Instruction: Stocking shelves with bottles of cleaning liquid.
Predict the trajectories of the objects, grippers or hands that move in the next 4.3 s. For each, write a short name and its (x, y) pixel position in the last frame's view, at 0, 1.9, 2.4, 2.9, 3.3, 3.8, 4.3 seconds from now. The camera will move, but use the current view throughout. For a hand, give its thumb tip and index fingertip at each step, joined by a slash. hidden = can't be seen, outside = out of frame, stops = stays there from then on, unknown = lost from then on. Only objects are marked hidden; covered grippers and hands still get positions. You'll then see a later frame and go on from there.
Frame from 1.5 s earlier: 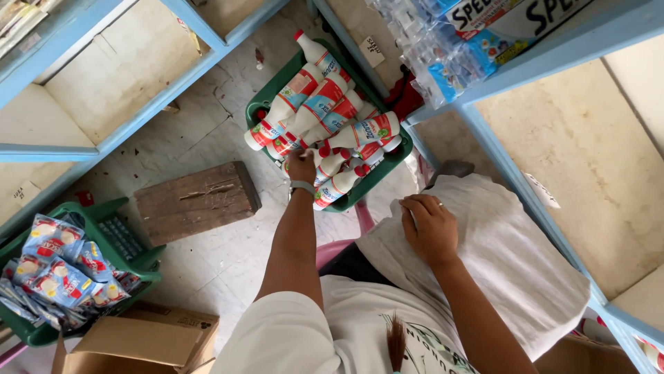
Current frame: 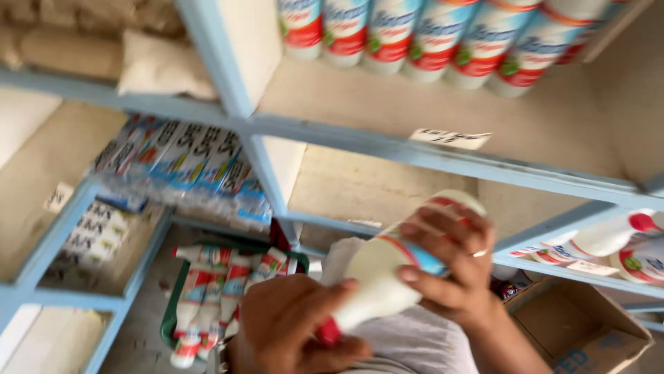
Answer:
white Zonrox bottle with red cap: (405, 265) (624, 48) (638, 11) hidden hidden hidden hidden
right hand: (389, 267)/(400, 267) (561, 66)/(657, 5) (559, 78)/(627, 22) (401, 208)/(423, 180) (305, 293)/(296, 284) (301, 286)/(295, 281) (297, 286)/(292, 281)

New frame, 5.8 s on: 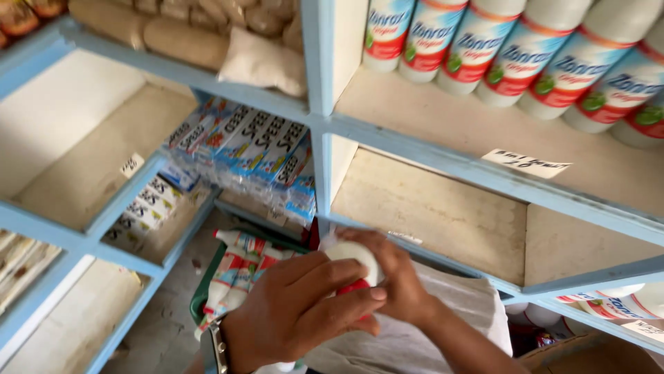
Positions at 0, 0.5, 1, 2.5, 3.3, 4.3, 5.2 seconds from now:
white Zonrox bottle with red cap: (351, 268) (424, 104) (397, 68) (392, 50) stops
white Zonrox bottle with red cap: hidden hidden hidden hidden (269, 320) (233, 312) (492, 190)
left hand: (371, 327)/(375, 292) (468, 102)/(503, 51) (422, 17)/outside (412, 134)/(432, 105) (312, 358)/(309, 354) (237, 306)/(228, 305) (583, 233)/(555, 166)
right hand: (341, 295)/(350, 236) (392, 134)/(411, 93) (378, 108)/(415, 50) (371, 88)/(419, 37) (349, 298)/(344, 285) (348, 286)/(342, 278) (434, 191)/(484, 144)

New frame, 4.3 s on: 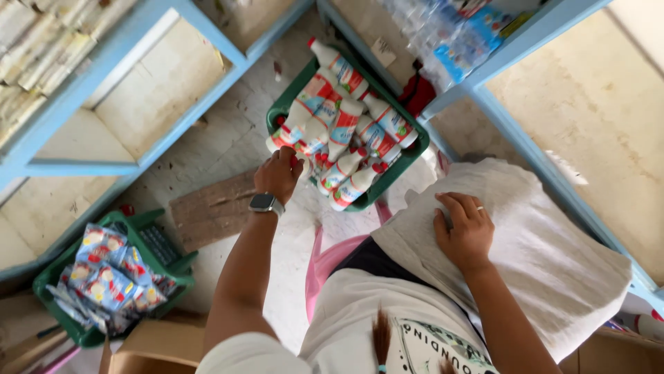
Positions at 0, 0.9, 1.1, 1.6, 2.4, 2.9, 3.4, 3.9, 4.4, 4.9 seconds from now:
white Zonrox bottle with red cap: (295, 164) hidden hidden hidden hidden outside outside hidden hidden hidden

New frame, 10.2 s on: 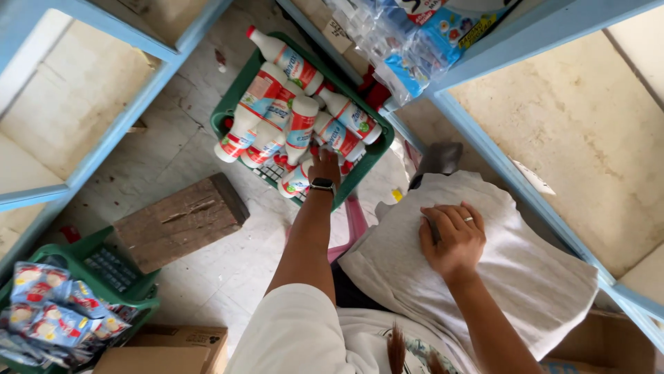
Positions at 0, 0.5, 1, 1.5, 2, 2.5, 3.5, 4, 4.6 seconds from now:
white Zonrox bottle with red cap: (298, 179) (302, 177) (335, 203) hidden hidden hidden hidden hidden hidden
left hand: (335, 163)/(333, 152) (329, 178)/(329, 170) (343, 222)/(346, 205) unknown
right hand: (427, 218)/(426, 212) (426, 219)/(426, 210) (425, 232)/(428, 217) outside unknown

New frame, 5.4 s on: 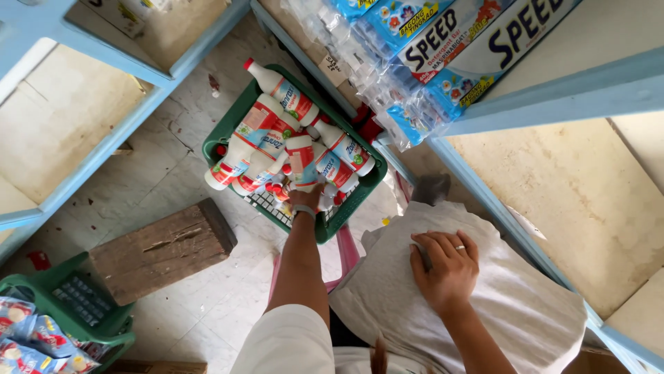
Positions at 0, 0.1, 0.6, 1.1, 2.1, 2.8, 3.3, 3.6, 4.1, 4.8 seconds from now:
white Zonrox bottle with red cap: (302, 164) (307, 169) (330, 240) outside hidden hidden hidden hidden hidden hidden
left hand: (326, 185)/(303, 188) (331, 187)/(313, 190) (328, 239)/(326, 240) outside unknown
right hand: (416, 246)/(416, 239) (415, 247)/(415, 239) (424, 261)/(424, 252) outside unknown

